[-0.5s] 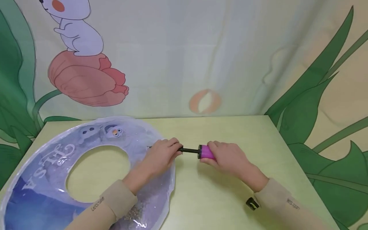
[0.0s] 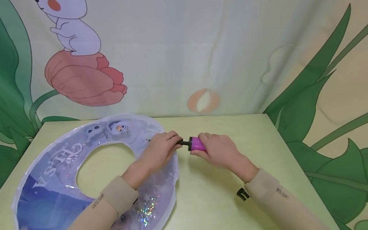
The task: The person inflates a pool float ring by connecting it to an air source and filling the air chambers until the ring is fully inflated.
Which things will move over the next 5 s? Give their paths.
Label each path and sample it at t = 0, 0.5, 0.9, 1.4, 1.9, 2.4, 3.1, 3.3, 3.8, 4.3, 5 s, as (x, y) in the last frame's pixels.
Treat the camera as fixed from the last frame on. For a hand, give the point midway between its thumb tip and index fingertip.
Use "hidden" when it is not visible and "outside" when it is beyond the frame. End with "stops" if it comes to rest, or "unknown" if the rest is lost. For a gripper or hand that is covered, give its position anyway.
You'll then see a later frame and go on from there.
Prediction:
lavender Elsa inflatable swim ring: (75, 158) (75, 159) (73, 159) (69, 160) (70, 161) (73, 161) (58, 161) (61, 161) (73, 158) (75, 160) (62, 160)
magenta and black hand air pump: (194, 144) (195, 139) (193, 144) (193, 143) (192, 148) (194, 145) (204, 141) (199, 141) (192, 140) (196, 140) (208, 140)
left hand: (179, 141) (177, 136) (176, 140) (173, 139) (174, 141) (176, 141) (167, 136) (172, 137) (174, 136) (178, 137) (170, 137)
right hand: (193, 146) (194, 140) (192, 145) (192, 144) (191, 147) (191, 146) (201, 141) (196, 142) (190, 141) (193, 141) (204, 141)

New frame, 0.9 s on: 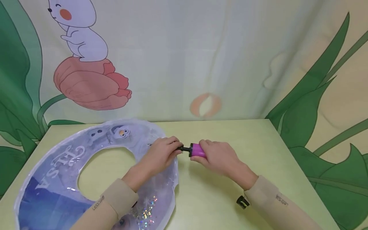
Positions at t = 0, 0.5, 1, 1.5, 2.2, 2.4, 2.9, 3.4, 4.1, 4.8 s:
lavender Elsa inflatable swim ring: (76, 162) (73, 163) (73, 164) (77, 164) (63, 164) (66, 164) (76, 161) (79, 162) (66, 163) (65, 163)
magenta and black hand air pump: (194, 150) (194, 149) (193, 154) (195, 151) (205, 147) (200, 147) (193, 146) (197, 146) (209, 146) (206, 144)
left hand: (178, 145) (175, 144) (176, 146) (178, 146) (169, 141) (174, 143) (176, 142) (180, 142) (172, 142) (170, 142)
right hand: (193, 151) (193, 150) (192, 153) (193, 151) (202, 147) (197, 148) (191, 147) (194, 147) (205, 147) (202, 146)

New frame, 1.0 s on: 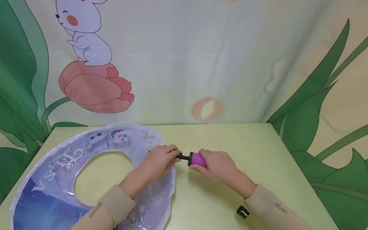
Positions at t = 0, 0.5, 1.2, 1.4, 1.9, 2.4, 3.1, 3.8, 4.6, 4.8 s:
lavender Elsa inflatable swim ring: (73, 166) (76, 166) (62, 166) (65, 165) (76, 163) (79, 164) (66, 165) (64, 164) (71, 165) (67, 164)
magenta and black hand air pump: (194, 159) (196, 156) (206, 152) (201, 153) (194, 151) (198, 151) (210, 152) (207, 150) (202, 152) (208, 148)
left hand: (176, 151) (178, 151) (169, 146) (174, 147) (176, 147) (180, 147) (172, 147) stops
right hand: (193, 158) (193, 157) (203, 152) (198, 153) (192, 152) (195, 152) (206, 152) (203, 152) (199, 151) (204, 149)

